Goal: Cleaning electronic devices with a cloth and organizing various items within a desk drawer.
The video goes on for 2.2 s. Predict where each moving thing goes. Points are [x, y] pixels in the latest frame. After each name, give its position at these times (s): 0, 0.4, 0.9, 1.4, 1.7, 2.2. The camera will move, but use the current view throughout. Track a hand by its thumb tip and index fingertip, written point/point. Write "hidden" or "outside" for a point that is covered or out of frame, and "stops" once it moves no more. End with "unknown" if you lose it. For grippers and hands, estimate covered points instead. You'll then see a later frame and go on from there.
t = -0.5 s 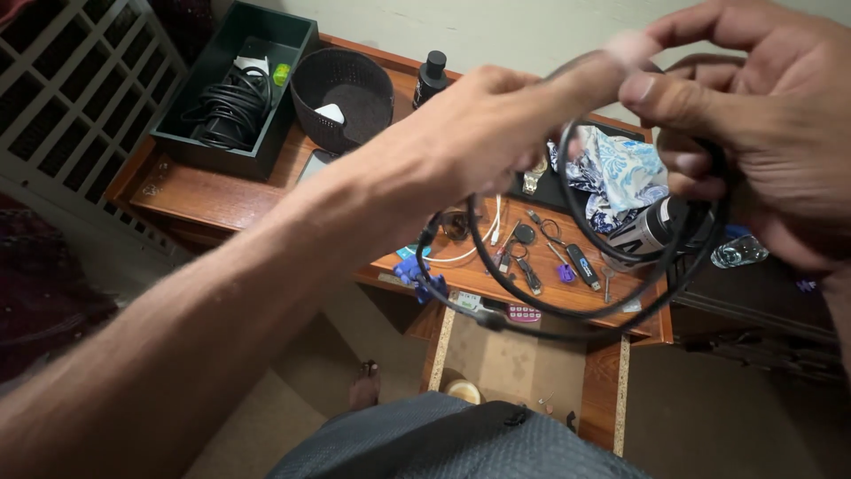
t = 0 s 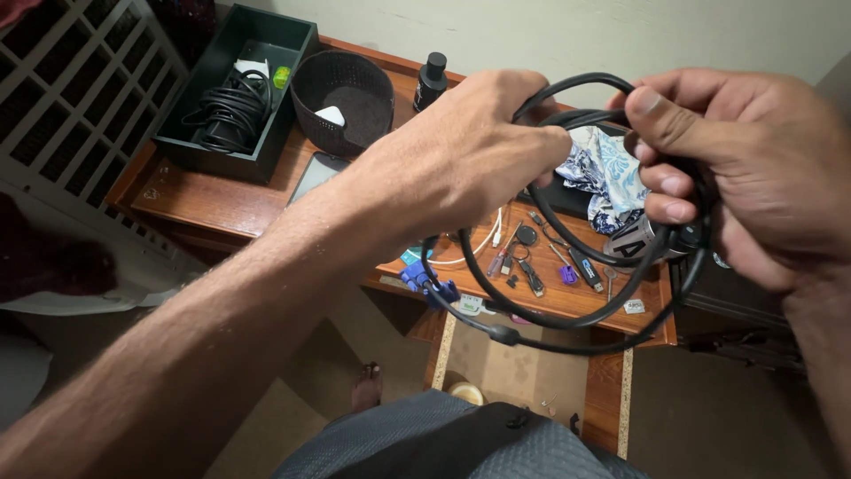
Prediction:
black VGA cable with blue connectors: [578, 220] [592, 199] [597, 187] [600, 221] [597, 198] [614, 189]
left hand: [564, 141]/[542, 153] [530, 149]/[512, 147] [520, 141]/[500, 151] [537, 140]/[493, 166] [517, 121]/[494, 159] [492, 119]/[501, 142]
right hand: [647, 89]/[622, 115] [672, 97]/[651, 127] [658, 122]/[644, 95] [648, 143]/[630, 151] [677, 108]/[655, 131] [655, 111]/[640, 141]

